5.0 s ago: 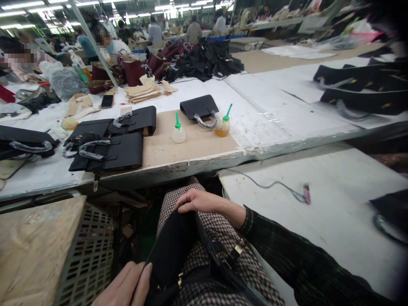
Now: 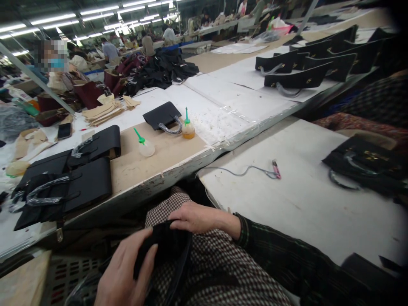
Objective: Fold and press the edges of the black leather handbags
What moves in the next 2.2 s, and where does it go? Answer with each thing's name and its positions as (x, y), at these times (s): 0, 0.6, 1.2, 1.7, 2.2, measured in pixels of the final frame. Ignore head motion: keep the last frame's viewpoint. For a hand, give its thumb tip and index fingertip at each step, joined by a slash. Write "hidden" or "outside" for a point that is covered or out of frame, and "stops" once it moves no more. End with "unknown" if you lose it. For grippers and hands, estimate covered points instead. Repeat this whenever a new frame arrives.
black leather handbag: (163, 259) (161, 244) (159, 250) (157, 260) (158, 267)
left hand: (157, 245)/(151, 224) (175, 223)/(176, 220) (175, 228)/(177, 229) (174, 237)/(176, 235) (180, 238)/(177, 234)
right hand: (173, 227)/(172, 231) (184, 227)/(180, 229) (184, 230)/(181, 232) (182, 233)/(185, 242) (185, 236)/(184, 240)

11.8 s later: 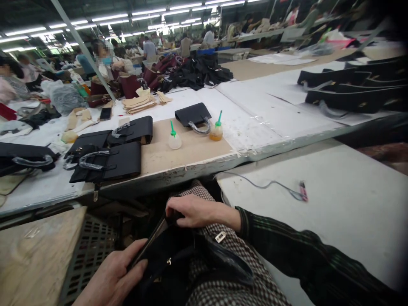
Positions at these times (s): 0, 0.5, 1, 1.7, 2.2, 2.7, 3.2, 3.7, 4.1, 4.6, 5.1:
black leather handbag: (171, 263) (165, 257) (166, 255) (166, 257) (166, 261) (169, 262) (172, 260) (171, 256) (171, 253) (171, 252) (175, 250)
left hand: (149, 257)/(157, 242) (143, 248)/(149, 243) (141, 251)/(140, 248) (140, 248)/(139, 240) (144, 246)/(142, 245) (144, 249)/(149, 246) (150, 253)/(147, 259) (151, 249)/(148, 255) (153, 240)/(148, 246) (154, 239)/(156, 236) (158, 237)/(156, 240)
right hand: (178, 222)/(169, 216) (174, 215)/(174, 214) (173, 209)/(177, 210) (174, 208)/(177, 211) (184, 224)/(189, 222) (186, 237)/(190, 234) (179, 217)/(181, 219) (182, 215)/(188, 215) (183, 210)/(189, 213) stops

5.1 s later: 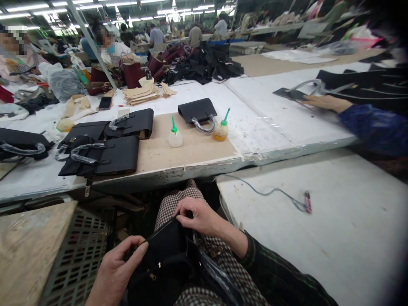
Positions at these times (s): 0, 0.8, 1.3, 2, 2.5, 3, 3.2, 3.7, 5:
black leather handbag: (164, 263) (165, 270) (175, 269) (178, 276) (195, 261) (193, 251) (194, 252) (194, 253) (189, 251)
left hand: (147, 246)/(145, 248) (167, 228)/(159, 243) (174, 226)/(171, 231) (142, 244)/(173, 223) (175, 227)/(171, 232) (178, 218)/(173, 225) (180, 216)/(175, 223) (181, 216)/(176, 221) (177, 214)/(167, 223)
right hand: (180, 218)/(186, 221) (175, 222)/(180, 226) (184, 234)/(188, 208) (216, 269)/(205, 233) (215, 253)/(208, 236) (213, 232)/(208, 237) (213, 230)/(209, 236) (214, 229)/(210, 236) (185, 219)/(188, 225)

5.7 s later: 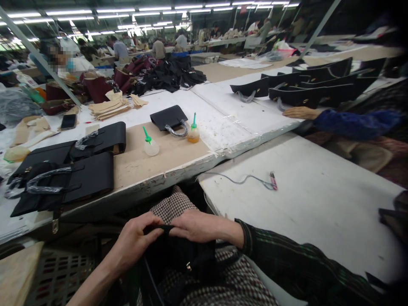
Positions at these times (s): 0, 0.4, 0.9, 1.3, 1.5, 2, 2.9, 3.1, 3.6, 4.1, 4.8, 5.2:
black leather handbag: (180, 259) (158, 287) (164, 276) (172, 275) (178, 269) (172, 264) (171, 258) (173, 263) stops
left hand: (161, 228)/(163, 229) (144, 252)/(148, 251) (145, 251)/(150, 247) (154, 242)/(156, 241) (158, 236)/(156, 235) (158, 233)/(156, 232) (159, 232)/(157, 234) (157, 235)/(156, 235) (158, 231)/(157, 231) (158, 233)/(157, 232) (157, 231)/(157, 231) (160, 229)/(160, 229)
right hand: (173, 234)/(178, 235) (190, 291)/(178, 272) (195, 277)/(189, 275) (180, 251)/(190, 248) (165, 228)/(177, 232) (189, 246)/(192, 240) (178, 241)/(178, 239) (175, 210)/(162, 218) (191, 223)/(187, 234) (189, 236)/(194, 243) (181, 238)/(193, 237) (166, 239)/(179, 240)

